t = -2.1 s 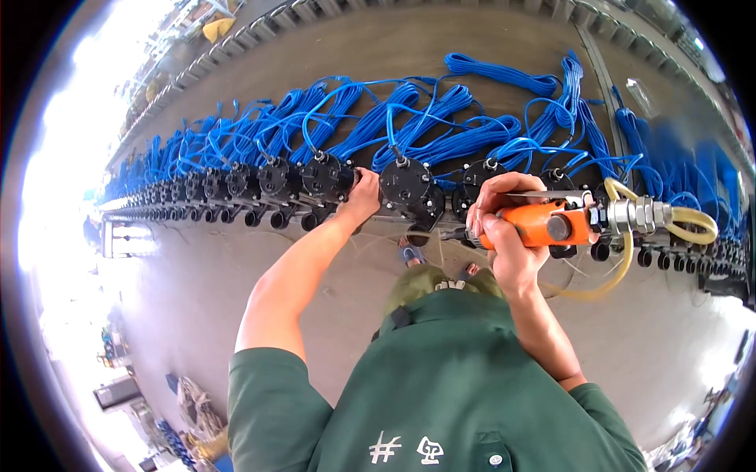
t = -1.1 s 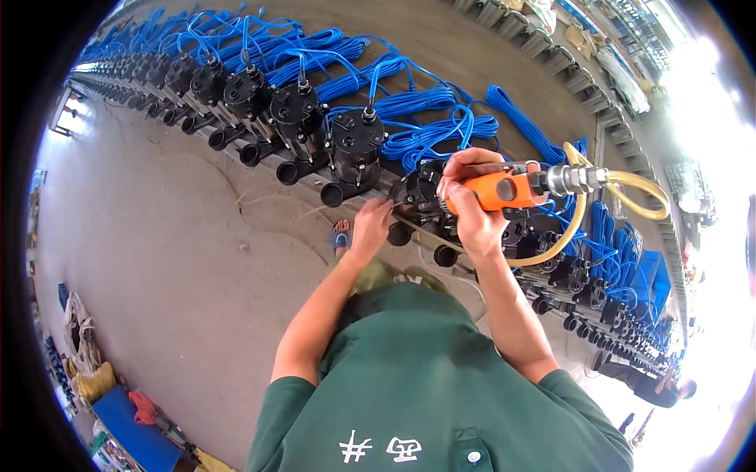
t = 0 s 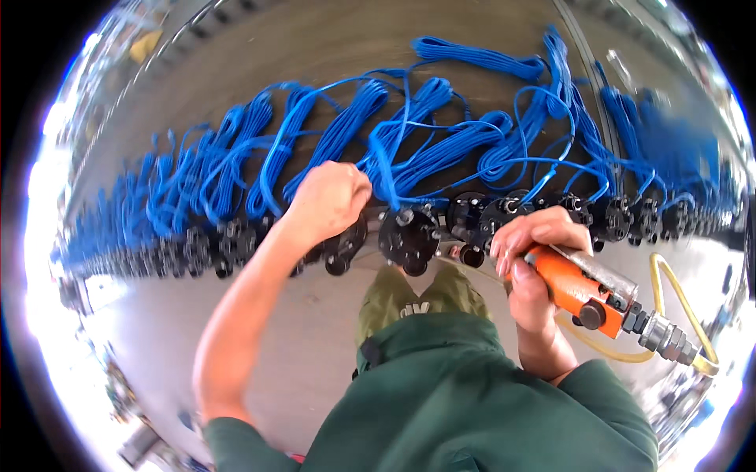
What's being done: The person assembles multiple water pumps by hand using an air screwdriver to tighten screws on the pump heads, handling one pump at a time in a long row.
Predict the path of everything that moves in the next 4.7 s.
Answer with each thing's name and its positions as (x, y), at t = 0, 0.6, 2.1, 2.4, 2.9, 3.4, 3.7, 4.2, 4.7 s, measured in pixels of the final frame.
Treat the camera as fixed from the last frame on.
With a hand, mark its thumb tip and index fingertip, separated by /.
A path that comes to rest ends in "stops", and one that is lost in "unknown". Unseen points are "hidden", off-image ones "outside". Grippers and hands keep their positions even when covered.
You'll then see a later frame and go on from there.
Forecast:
orange air screwdriver: (576, 289) (561, 275) (475, 255) (396, 244) (407, 233) (594, 412) (643, 398) (497, 269) (484, 266)
yellow air hose: (683, 301) (658, 272) (590, 226) (552, 219) (558, 190) (573, 470) (605, 444) (596, 323) (578, 306)
black and steel water pump: (410, 236) (406, 246) (428, 246) (418, 236) (406, 227) stops
left hand: (366, 197)/(368, 193) (415, 210)/(420, 210) (388, 220)/(389, 221) (387, 218)/(397, 220) (377, 200)/(378, 197) (342, 292)/(336, 289) (447, 264)/(450, 266) (425, 246)/(443, 242) (415, 249)/(395, 244)
right hand: (517, 265)/(537, 233) (501, 247)/(526, 223) (430, 235)/(461, 198) (366, 225)/(362, 199) (366, 222)/(362, 209) (566, 367)/(609, 340) (635, 389)/(662, 353) (457, 261)/(448, 237) (439, 267)/(436, 248)

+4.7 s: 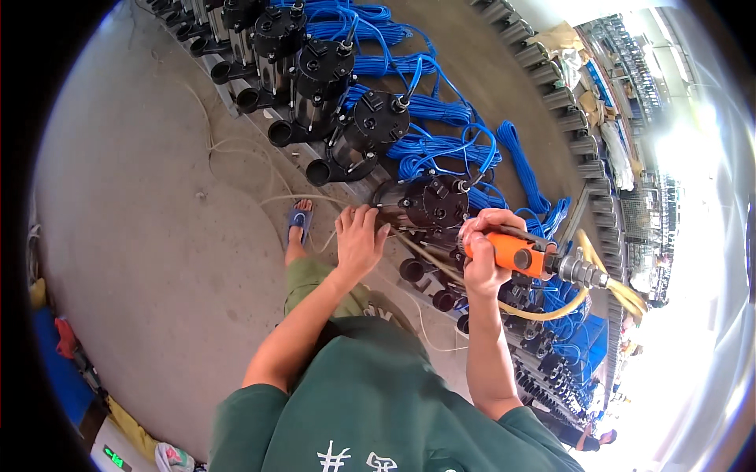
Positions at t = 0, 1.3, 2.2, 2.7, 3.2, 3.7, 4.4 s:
orange air screwdriver: (515, 254) (517, 246) (514, 246) (502, 211) (532, 176) (548, 190) (515, 170)
yellow air hose: (569, 309) (573, 301) (570, 295) (562, 262) (578, 226) (592, 238) (587, 208)
black and steel water pump: (446, 250) (446, 250) (446, 250) (446, 250) (438, 214) (433, 222) (399, 191)
left hand: (386, 227)/(378, 209) (407, 230)/(413, 226) (405, 236)/(384, 212) (410, 233)/(389, 189) (419, 235)/(412, 175) (414, 238)/(413, 181) (376, 193)/(391, 180)
right hand: (475, 233)/(493, 218) (485, 234)/(497, 208) (479, 231)/(492, 211) (456, 200)/(466, 174) (491, 160)/(507, 136) (506, 166)/(522, 147) (494, 171)/(499, 164)

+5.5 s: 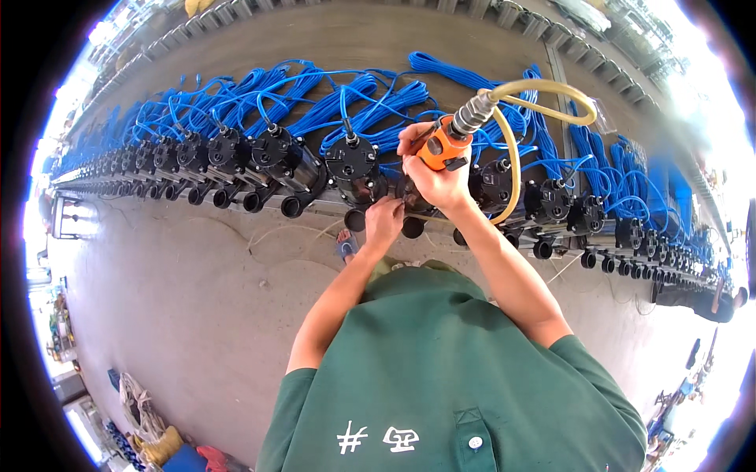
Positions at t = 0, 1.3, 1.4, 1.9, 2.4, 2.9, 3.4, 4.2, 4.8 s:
orange air screwdriver: (444, 144) (535, 139) (537, 133) (519, 127) (511, 143) (514, 94) (447, 127) (647, 229) (531, 177)
yellow air hose: (515, 159) (614, 126) (610, 119) (583, 107) (582, 128) (561, 67) (542, 89) (564, 245) (574, 225)
black and steel water pump: (356, 171) (433, 188) (432, 188) (431, 196) (433, 193) (435, 204) (435, 201) (427, 179) (427, 179)
left hand: (402, 205)/(401, 202) (430, 182)/(438, 191) (430, 183)/(438, 192) (432, 189)/(434, 192) (430, 182)/(438, 185) (406, 188)/(406, 186) (407, 187)/(405, 186) (382, 211)/(385, 210) (438, 209)/(446, 204)
right hand: (409, 158)/(404, 143) (488, 145)/(506, 129) (494, 140)/(512, 127) (489, 128)/(505, 122) (478, 139)/(493, 133) (484, 105)/(503, 100) (424, 129)/(428, 110) (645, 220)/(668, 181) (502, 181)/(497, 149)

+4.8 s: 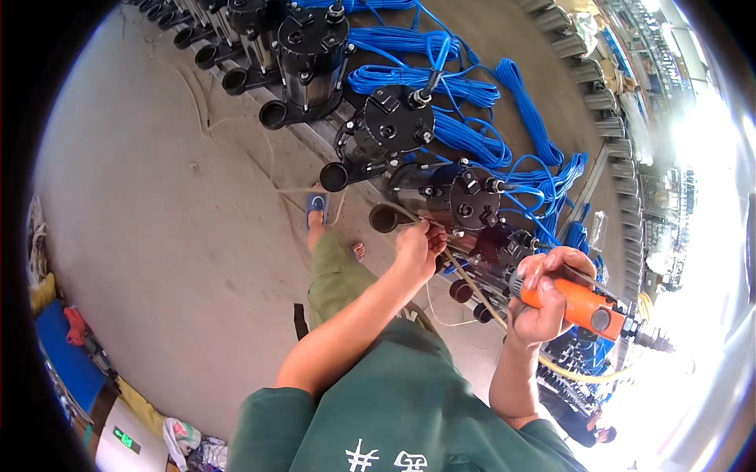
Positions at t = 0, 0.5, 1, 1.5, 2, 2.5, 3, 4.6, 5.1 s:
orange air screwdriver: (579, 304) (568, 294) (568, 287) (547, 285) (540, 257) (517, 188) (562, 161) hidden hidden
yellow air hose: (585, 378) (586, 363) (590, 358) (594, 356) (602, 334) (599, 273) (637, 247) (451, 423) outside
black and steel water pump: (496, 248) (496, 248) (496, 248) (478, 232) (458, 215) (437, 198) (460, 204) hidden (487, 233)
left hand: (424, 221)/(434, 221) (421, 222)/(432, 222) (419, 222)/(430, 221) (418, 220)/(428, 221) (415, 258)/(406, 250) (429, 223)/(413, 166) (433, 233)/(439, 165) (178, 193)/(179, 183) outside
right hand: (548, 283)/(568, 250) (537, 274)/(557, 244) (534, 269)/(553, 239) (505, 256)/(525, 242) (497, 234)/(514, 213) (461, 173)/(476, 152) (527, 140)/(542, 123) outside unknown

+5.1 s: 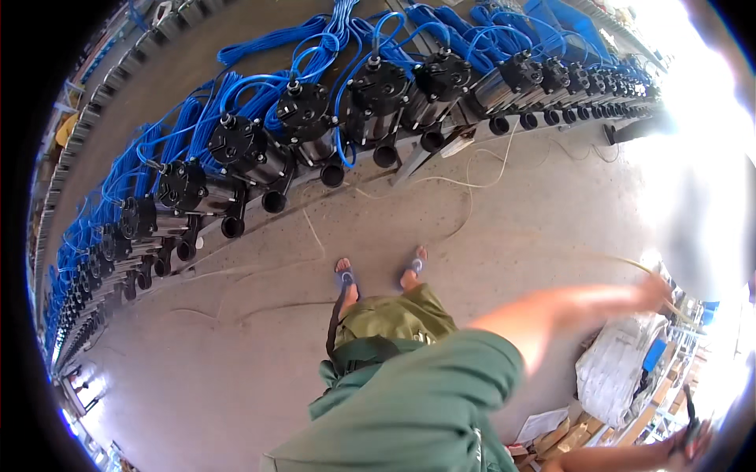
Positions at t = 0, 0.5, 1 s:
orange air screwdriver: hidden (694, 374) (666, 210)
yellow air hose: (650, 277) (676, 250) (668, 250)
left hand: (663, 300)/(661, 296) (641, 284)/(633, 283) (364, 159)/(354, 155)

